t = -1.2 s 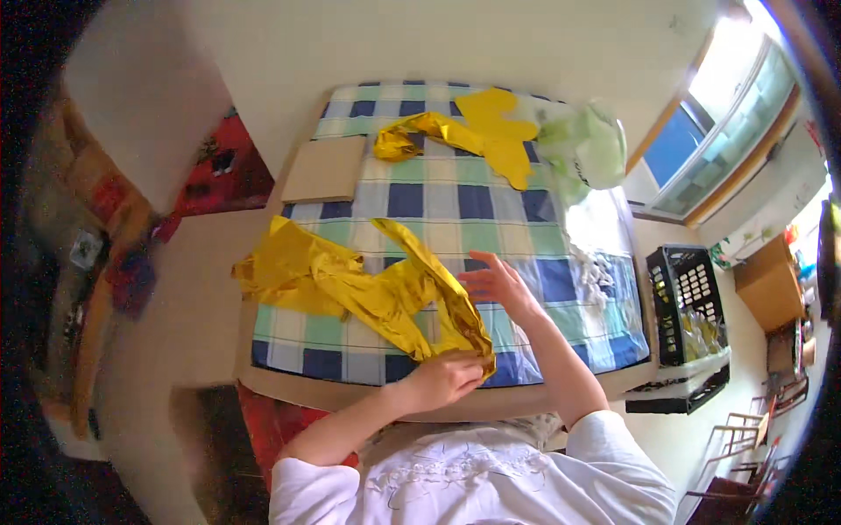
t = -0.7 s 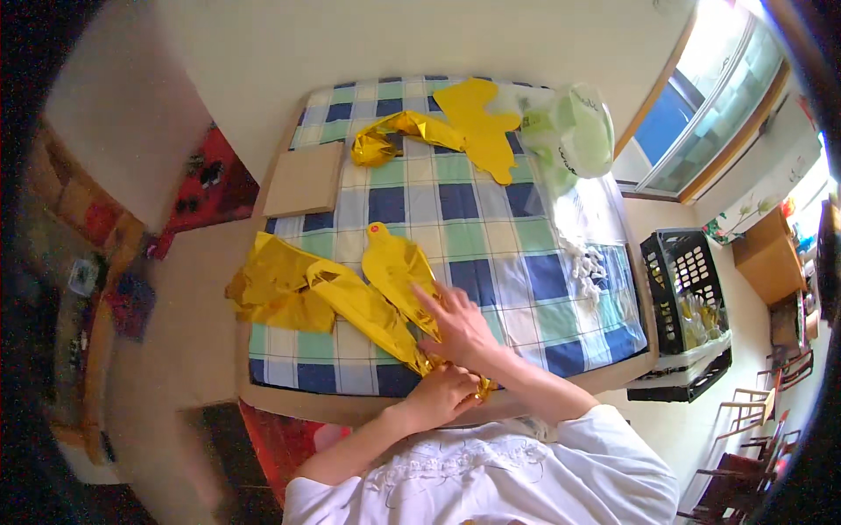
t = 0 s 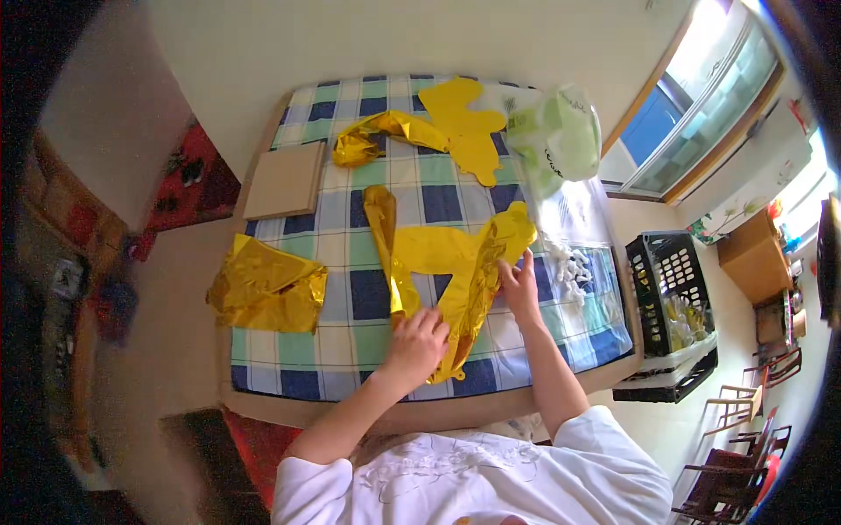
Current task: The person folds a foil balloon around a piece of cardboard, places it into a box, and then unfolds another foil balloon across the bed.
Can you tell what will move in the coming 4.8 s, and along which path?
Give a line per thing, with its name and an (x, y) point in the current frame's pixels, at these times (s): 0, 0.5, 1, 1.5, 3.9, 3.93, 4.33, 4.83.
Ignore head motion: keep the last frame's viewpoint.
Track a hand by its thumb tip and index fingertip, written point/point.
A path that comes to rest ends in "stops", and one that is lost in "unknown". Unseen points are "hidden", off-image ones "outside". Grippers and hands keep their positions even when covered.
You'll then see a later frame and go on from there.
gold foil letter A balloon: (457, 273) (457, 285) (464, 277) (504, 239) stops
flat gold foil letter balloon: (465, 126) (465, 126) (465, 126) (471, 119) (563, 104) (548, 116) (433, 279) (428, 281)
left hand: (446, 347)/(444, 327) (443, 316)/(442, 283) (451, 276)/(452, 243) (486, 199)/(481, 176) (481, 116)/(436, 59) (469, 123)/(430, 69) (420, 276)/(418, 245) (423, 281)/(420, 252)
right hand: (498, 267)/(515, 246) (513, 249)/(532, 215) (494, 195)/(489, 187) (493, 170)/(496, 173) (601, 198)/(603, 190) (586, 226)/(586, 216) (462, 384)/(454, 376) (473, 301)/(475, 272)

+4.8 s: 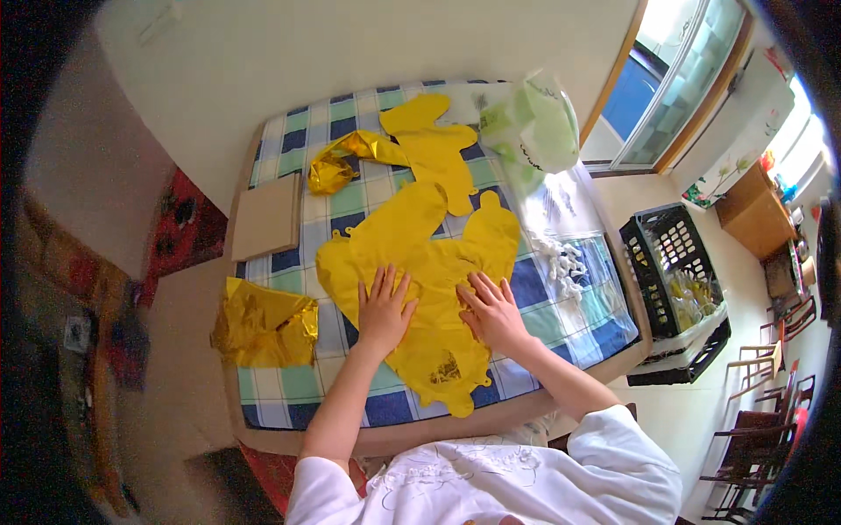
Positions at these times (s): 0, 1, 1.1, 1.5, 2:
crinkled gold foil letter balloon: (431, 147) (438, 130) (440, 128) (429, 123) (446, 34)
left hand: (411, 301)/(404, 272) (342, 202)/(342, 189) (336, 205)/(335, 193) (333, 204)/(331, 191) (333, 210)/(330, 198)
right hand: (464, 314)/(461, 286) (478, 172)/(478, 160) (472, 172)/(471, 158) (446, 185)/(447, 166) (481, 73)/(485, 66)

